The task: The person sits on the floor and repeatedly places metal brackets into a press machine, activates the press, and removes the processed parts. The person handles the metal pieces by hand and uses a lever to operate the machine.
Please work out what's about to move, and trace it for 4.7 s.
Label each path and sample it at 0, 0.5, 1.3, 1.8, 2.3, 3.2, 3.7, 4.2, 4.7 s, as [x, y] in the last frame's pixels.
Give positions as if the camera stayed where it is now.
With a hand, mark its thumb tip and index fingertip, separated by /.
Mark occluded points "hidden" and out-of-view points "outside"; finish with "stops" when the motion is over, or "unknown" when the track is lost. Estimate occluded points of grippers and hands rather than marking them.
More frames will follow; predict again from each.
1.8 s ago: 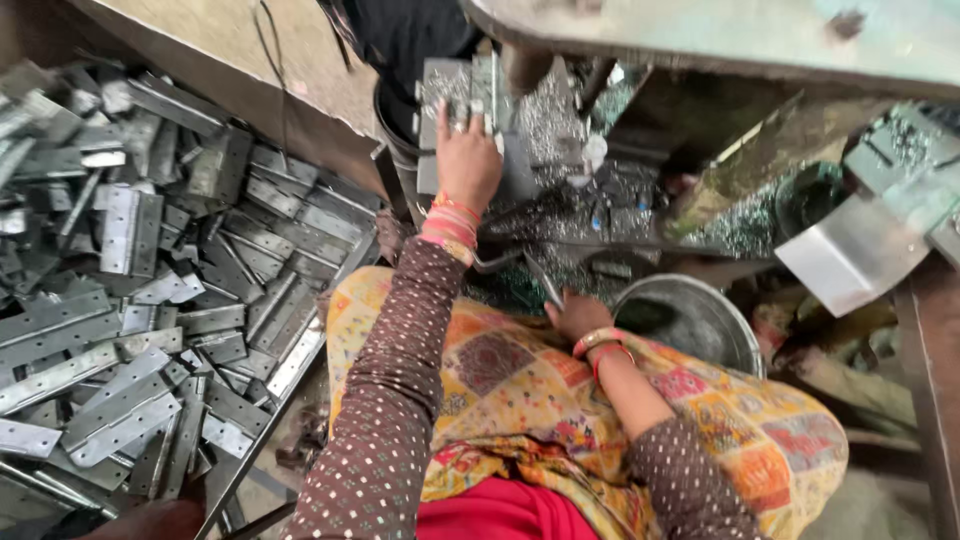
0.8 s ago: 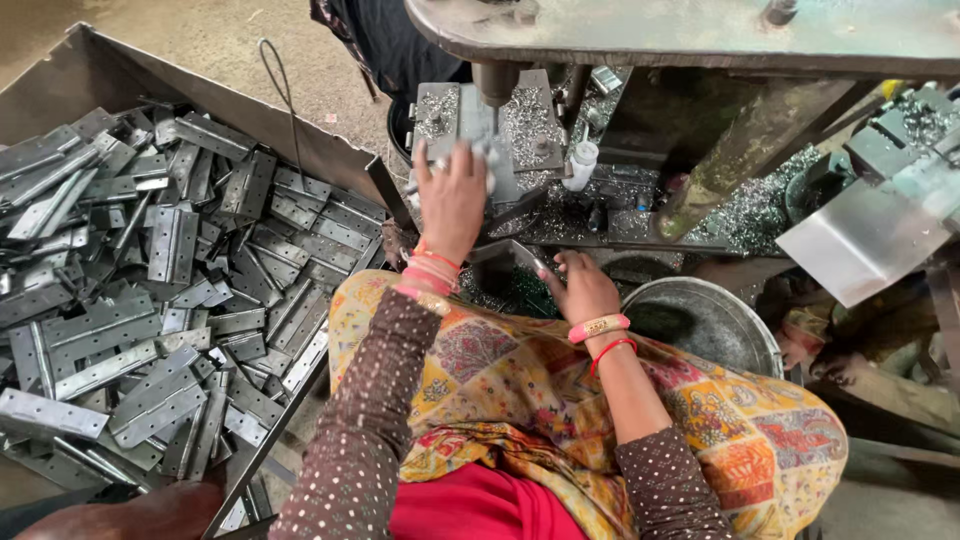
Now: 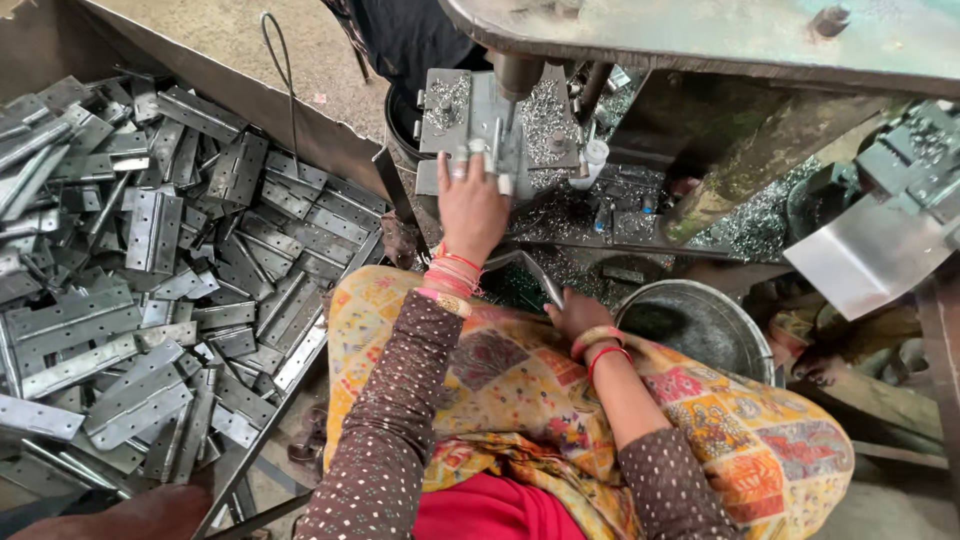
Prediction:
metal press lever: [543, 280] [548, 266] [549, 263] [545, 274] [550, 273] [552, 283] [547, 254] [550, 257] [552, 269]
steel hinge bracket: [498, 150] [496, 146] [500, 123] [499, 119] [496, 94] [478, 104] [492, 91] stops
steel hinge bracket: hidden hidden hidden hidden hidden hidden hidden [138, 377] [282, 228]
left hand: [504, 184]/[488, 169] [494, 188]/[489, 183] [501, 174]/[497, 170] [501, 176]/[496, 173] [491, 150]/[488, 155] [471, 173]/[466, 170] [174, 355]/[151, 354] [146, 370]/[153, 366] [310, 241]/[315, 221]
right hand: [545, 302]/[565, 301] [552, 296]/[577, 299] [557, 298]/[580, 293] [548, 304]/[567, 304] [550, 300]/[567, 297] [542, 305]/[563, 292] [550, 283]/[575, 282] [551, 284]/[576, 278] [554, 293]/[577, 284]

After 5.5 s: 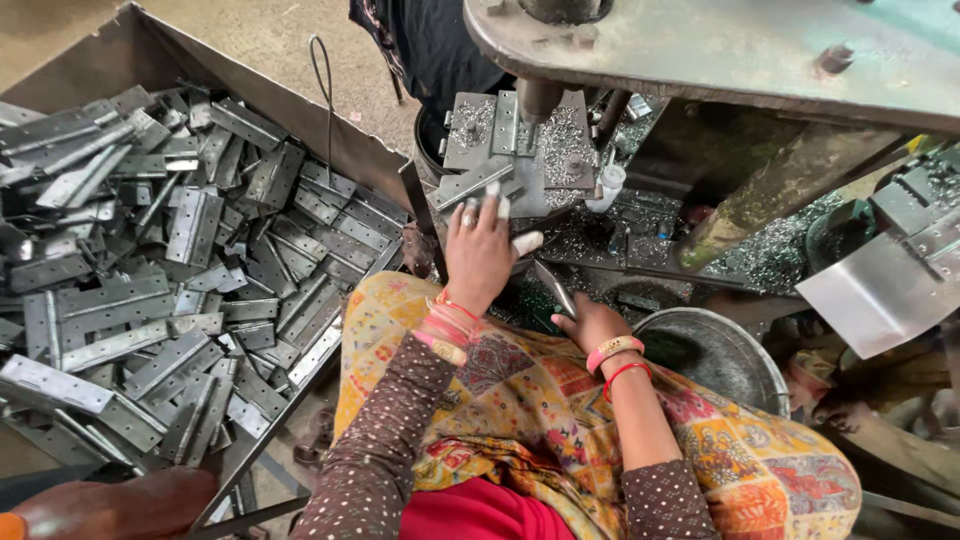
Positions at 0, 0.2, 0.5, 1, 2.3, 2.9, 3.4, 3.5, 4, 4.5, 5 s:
steel hinge bracket: [477, 185] [484, 186] [513, 197] [511, 173] [518, 139] [521, 140] [512, 122] [511, 125] [520, 222] [506, 183] [523, 192]
left hand: [511, 235]/[500, 202] [477, 192]/[449, 163] [519, 239]/[500, 230] [509, 203]/[503, 194] [523, 189]/[514, 187] [522, 192]/[514, 188] [513, 170]/[502, 164] [510, 170]/[501, 169] [513, 239]/[513, 227] [499, 184]/[496, 175] [537, 240]/[504, 229]
right hand: [554, 317]/[578, 313] [555, 318]/[580, 313] [553, 319]/[579, 316] [557, 322]/[577, 323] [566, 312]/[591, 309] [565, 315]/[586, 313] [557, 326]/[578, 323] [554, 322]/[576, 316] [568, 282]/[589, 271] [563, 284]/[584, 271] [562, 289]/[582, 283]

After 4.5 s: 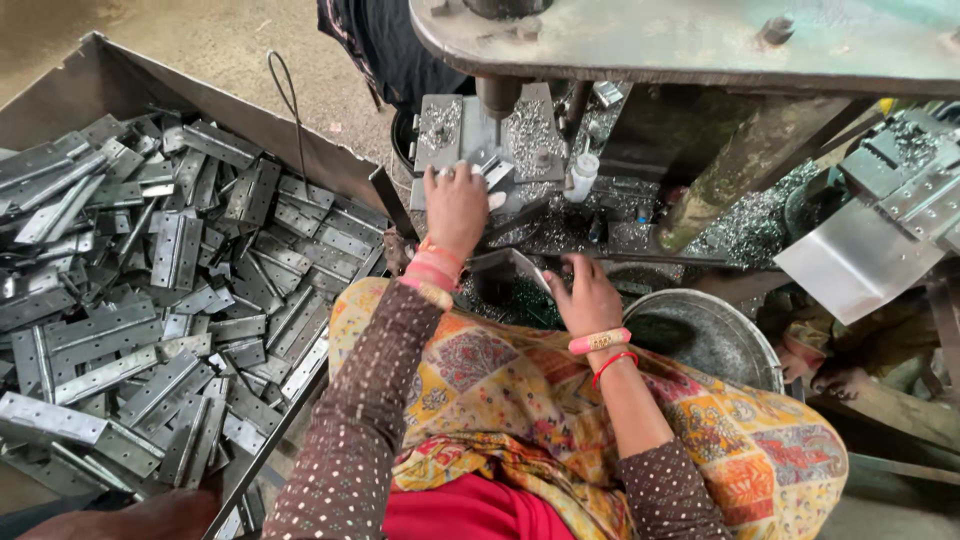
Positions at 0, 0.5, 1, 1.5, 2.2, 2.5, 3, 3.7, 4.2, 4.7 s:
metal press lever: [533, 272] [532, 269] [534, 273] [537, 272] [544, 272] [546, 290] [539, 266] [542, 273] [553, 293] [536, 270]
steel hinge bracket: [483, 179] [501, 187] [494, 200] [489, 172] [490, 163] [491, 147] [487, 145] [487, 135] [475, 121] [484, 111]
left hand: [476, 180]/[472, 172] [518, 231]/[486, 224] [508, 235]/[485, 227] [496, 214]/[481, 207] [492, 195]/[484, 197] [493, 179]/[485, 181] [493, 188]/[484, 183] [485, 180]/[484, 182] [486, 170]/[483, 160] [213, 326]/[216, 320]
right hand: [547, 273]/[567, 258] [547, 278]/[567, 270] [545, 281]/[561, 275] [542, 286]/[565, 283] [548, 304]/[575, 300] [547, 314]/[565, 311] [549, 299]/[571, 295] [546, 305]/[570, 301] [553, 316]/[579, 315] [539, 297]/[559, 291]

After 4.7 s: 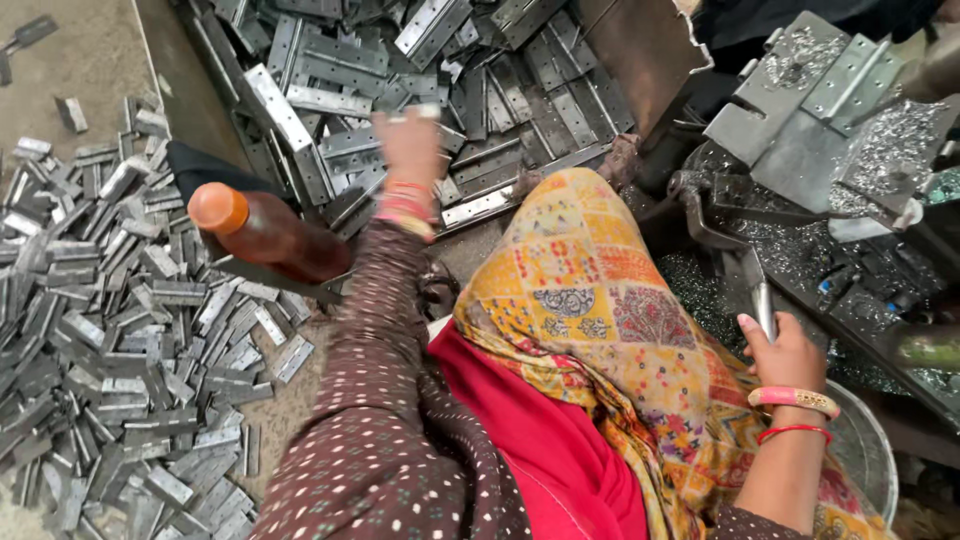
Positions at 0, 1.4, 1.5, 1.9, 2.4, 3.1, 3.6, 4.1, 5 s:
metal press lever: [758, 289] [753, 300] [753, 298] [748, 301] [747, 303] [725, 314] [737, 305] [756, 294] [741, 302]
steel hinge bracket: hidden [798, 108] [793, 142] [813, 182] [826, 151] [825, 161] [837, 132] [834, 144] [839, 130]
left hand: [426, 125]/[429, 120] [811, 141]/[834, 112] [790, 184]/[798, 148] [772, 232]/[772, 206] [791, 195]/[791, 174] [798, 203]/[794, 180] [820, 168]/[808, 147] [802, 181]/[802, 157] [802, 177]/[793, 167]
right hand: [742, 317]/[760, 324] [736, 328]/[764, 331] [737, 325]/[760, 336] [727, 328]/[757, 339] [730, 335]/[750, 347] [712, 341]/[727, 352] [726, 331]/[740, 350] [745, 328]/[768, 344] [724, 332]/[746, 345]

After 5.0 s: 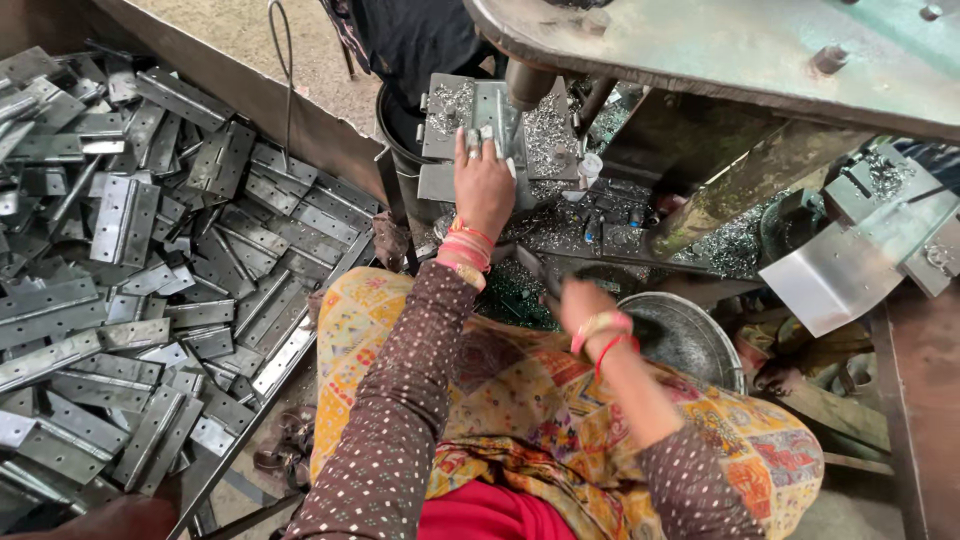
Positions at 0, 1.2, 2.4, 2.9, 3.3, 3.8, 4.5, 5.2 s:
steel hinge bracket: [499, 125] [495, 96] [447, 171] [497, 151] [496, 150] [499, 145] [494, 134] [495, 131]
left hand: [502, 168]/[494, 163] [495, 142]/[488, 142] [490, 189]/[449, 173] [504, 189]/[489, 175] [498, 192]/[485, 178] [500, 193]/[488, 180] [494, 170]/[485, 153] [499, 176]/[483, 163]
right hand: [545, 300]/[566, 297] [544, 292]/[566, 288] [548, 272]/[568, 256] [533, 302]/[553, 297] [539, 295]/[563, 292] [539, 305]/[555, 301] stops

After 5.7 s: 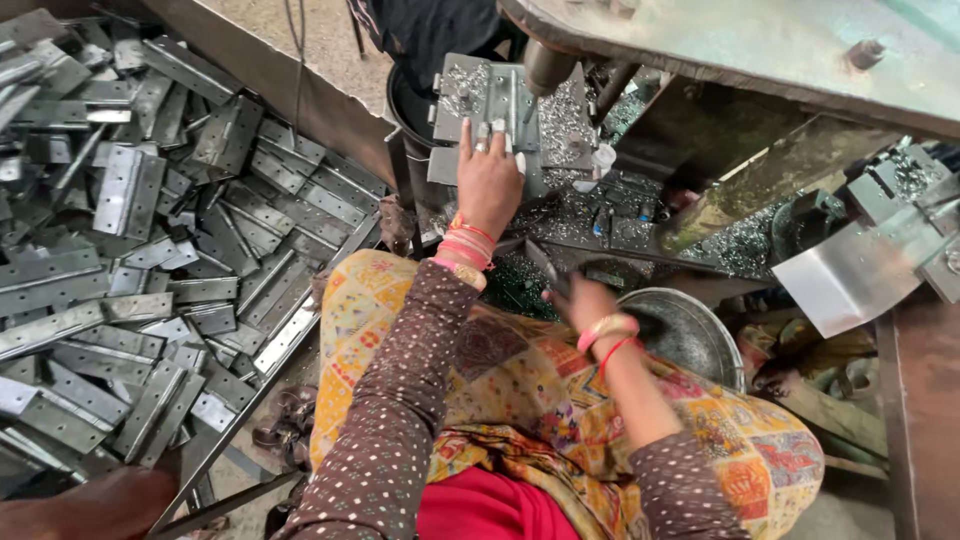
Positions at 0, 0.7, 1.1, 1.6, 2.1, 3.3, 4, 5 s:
steel hinge bracket: [511, 110] [511, 104] [508, 95] [512, 77] stops
steel hinge bracket: hidden hidden hidden hidden hidden [148, 385] [241, 306] [509, 154]
left hand: [518, 168]/[506, 170] [515, 163]/[502, 170] [509, 162]/[502, 156] [511, 129]/[500, 136] [509, 153]/[495, 132] [182, 398]/[168, 394] [246, 321]/[239, 309] [507, 203]/[492, 188]

